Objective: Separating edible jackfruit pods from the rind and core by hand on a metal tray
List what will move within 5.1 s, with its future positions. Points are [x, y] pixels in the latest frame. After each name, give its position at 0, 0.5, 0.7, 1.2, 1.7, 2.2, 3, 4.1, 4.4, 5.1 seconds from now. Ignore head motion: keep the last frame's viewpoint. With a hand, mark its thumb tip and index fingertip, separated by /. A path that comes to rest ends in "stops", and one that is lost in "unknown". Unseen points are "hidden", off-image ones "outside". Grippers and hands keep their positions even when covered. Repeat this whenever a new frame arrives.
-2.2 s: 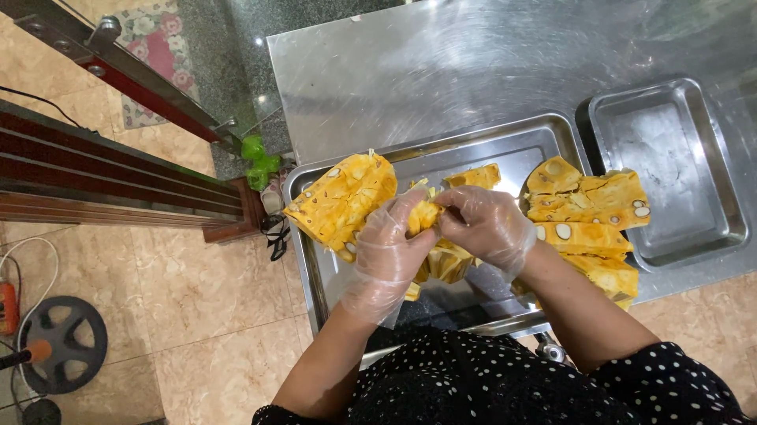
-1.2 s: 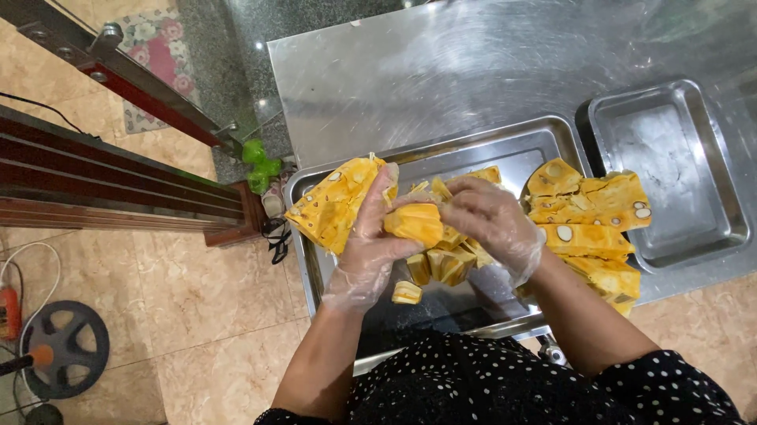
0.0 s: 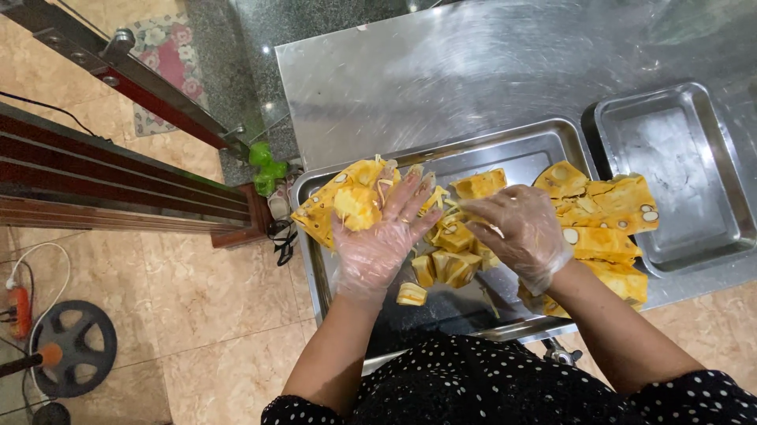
yellow jackfruit pod: [356, 208] [358, 211] [365, 210] [462, 215] [585, 191] [748, 219] [740, 239] stops
yellow jackfruit pod with pale fibers: [486, 251] [486, 251] [486, 251] [486, 251] [486, 251] [486, 251] [486, 251] [492, 230] [450, 223] [437, 219]
left hand: [336, 201]/[387, 174] [340, 201]/[392, 175] [345, 201]/[397, 177] [427, 203]/[447, 195] [435, 192]/[423, 164] [429, 219]/[405, 186] [393, 228]/[391, 207] [467, 261]/[449, 222] [422, 223]/[438, 205] [422, 230]/[420, 199]
right hand: [470, 227]/[460, 206] [465, 221]/[464, 191] [484, 202]/[484, 183] [445, 244]/[463, 164] [569, 216]/[599, 170] [719, 212]/outside outside [494, 256]/[532, 175] [450, 258]/[475, 179] [454, 244]/[466, 216]

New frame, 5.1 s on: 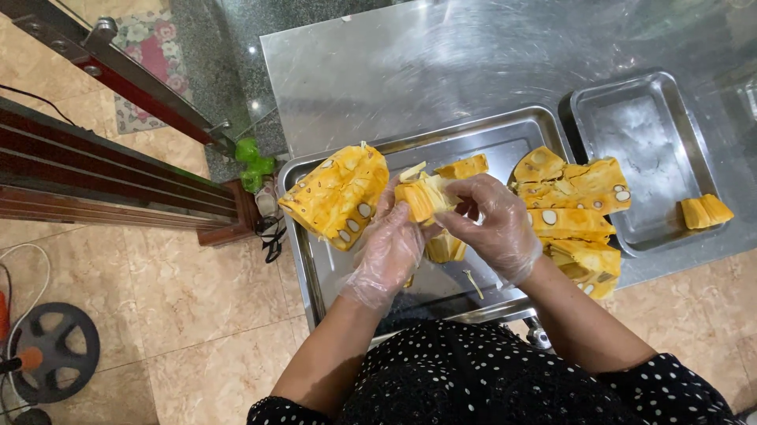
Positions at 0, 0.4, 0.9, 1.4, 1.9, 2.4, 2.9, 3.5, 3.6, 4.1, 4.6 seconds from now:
left hand: [407, 205]/[405, 177] [423, 212]/[413, 186] [433, 220]/[413, 182] [440, 229]/[398, 162] [421, 208]/[405, 167] [417, 204]/[414, 172] [419, 208]/[418, 176] [427, 208]/[421, 172] [427, 207]/[423, 172] [427, 205]/[421, 163] [444, 221]/[397, 153]
right hand: [437, 217]/[449, 190] [442, 218]/[444, 198] [448, 215]/[450, 201] [447, 214]/[447, 199] [447, 204]/[442, 192] [439, 210]/[441, 193] [443, 208]/[443, 197] [449, 203]/[449, 203] [452, 204]/[451, 201] [450, 196]/[457, 178] [449, 199]/[445, 167]

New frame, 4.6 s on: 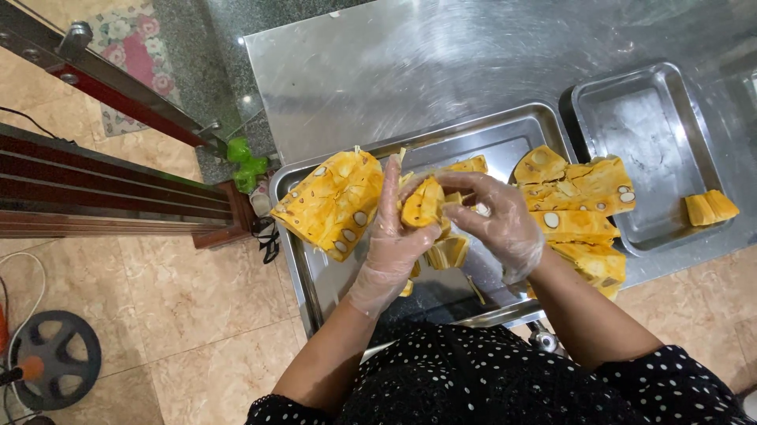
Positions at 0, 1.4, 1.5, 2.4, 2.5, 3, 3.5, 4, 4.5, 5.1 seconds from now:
yellow jackfruit pod with pale fibers: [422, 203] [425, 211] [427, 209] [419, 201] [419, 200] [423, 202] [408, 197] [421, 203] stops
left hand: [442, 232]/[391, 162] [430, 238]/[404, 160] [427, 236]/[412, 162] [437, 224]/[383, 167] [437, 223]/[375, 165] [440, 225]/[384, 166] [404, 214]/[381, 165] [432, 229]/[393, 167] [438, 232]/[397, 163] [439, 234]/[399, 166]
right hand: [446, 209]/[441, 176] [437, 216]/[441, 187] [436, 215]/[439, 186] [438, 201]/[441, 193] [444, 198]/[446, 194] [440, 199]/[447, 201] [456, 191]/[464, 192] [443, 196]/[439, 195] [438, 198]/[444, 198] [444, 198]/[446, 203]

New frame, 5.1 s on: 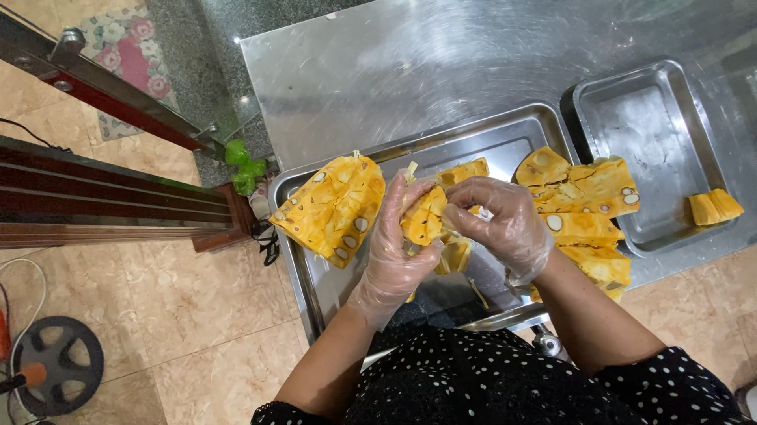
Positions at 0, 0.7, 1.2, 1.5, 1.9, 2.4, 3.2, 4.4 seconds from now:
yellow jackfruit pod with pale fibers: [423, 216] [423, 216] [425, 215] [399, 203] [409, 202] [402, 200] [409, 202] [420, 198]
left hand: [441, 242]/[399, 175] [439, 242]/[395, 175] [440, 242]/[395, 175] [409, 224]/[365, 163] [426, 234]/[367, 165] [418, 224]/[359, 164] [403, 219]/[387, 164] [433, 230]/[395, 169]
right hand: [445, 207]/[447, 212] [447, 206]/[450, 212] [446, 208]/[450, 209] [452, 208]/[451, 208] [451, 198]/[453, 170] [448, 202]/[450, 195] [435, 204]/[448, 188] [447, 215]/[443, 206]

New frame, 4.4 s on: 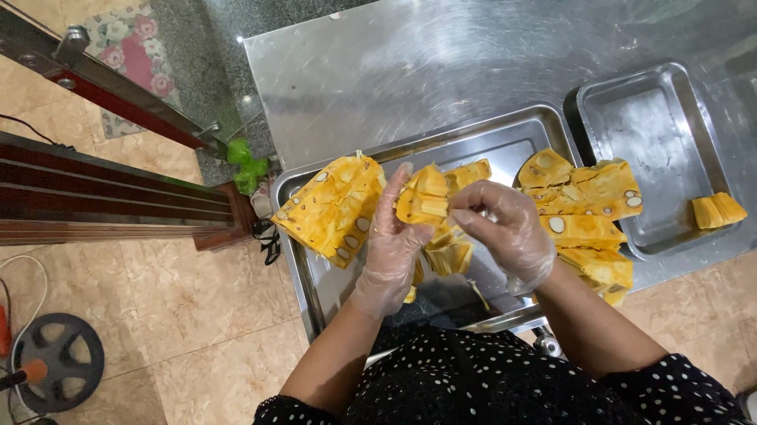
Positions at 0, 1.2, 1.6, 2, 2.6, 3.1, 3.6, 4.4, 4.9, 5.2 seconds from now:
yellow jackfruit pod with pale fibers: [423, 197] [456, 185] [437, 200] [415, 203] [416, 204] [423, 220] [419, 221] [427, 222] [425, 224] [417, 218]
left hand: [437, 230]/[399, 167] [436, 222]/[406, 174] [406, 201]/[413, 171] [406, 206]/[399, 177] [416, 207]/[396, 177] [431, 218]/[407, 173] [428, 245]/[384, 161] [435, 255]/[396, 157] [429, 250]/[393, 156] [413, 232]/[400, 160]
right hand: [451, 215]/[447, 205] [465, 206]/[477, 158] [442, 221]/[448, 181] [432, 216]/[439, 205] [437, 212]/[440, 207] [458, 188]/[456, 193] [465, 206]/[463, 206] [450, 229]/[451, 226] [447, 224]/[450, 225] [436, 228]/[439, 217]

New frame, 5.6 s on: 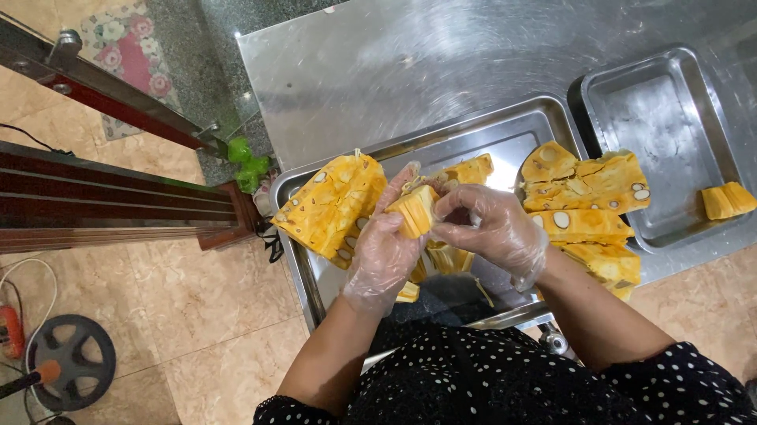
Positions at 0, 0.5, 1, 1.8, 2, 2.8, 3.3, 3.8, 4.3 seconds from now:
yellow jackfruit pod with pale fibers: [415, 211] [415, 209] [416, 210] [411, 202] [413, 202] [418, 204] [424, 218] [405, 198] [400, 188]
left hand: [403, 218]/[412, 167] [405, 215]/[414, 165] [406, 211]/[410, 166] [395, 195]/[402, 162] [395, 197]/[400, 163] [407, 201]/[405, 169] [403, 196]/[416, 169] [373, 184]/[401, 173] [374, 179]/[393, 168]
right hand: [431, 233]/[435, 213] [429, 228]/[433, 213] [436, 206]/[441, 206] [430, 209]/[435, 206] [428, 216]/[435, 203] [443, 210]/[450, 217] [458, 186]/[461, 187] [460, 208]/[443, 147] [445, 202]/[457, 200]

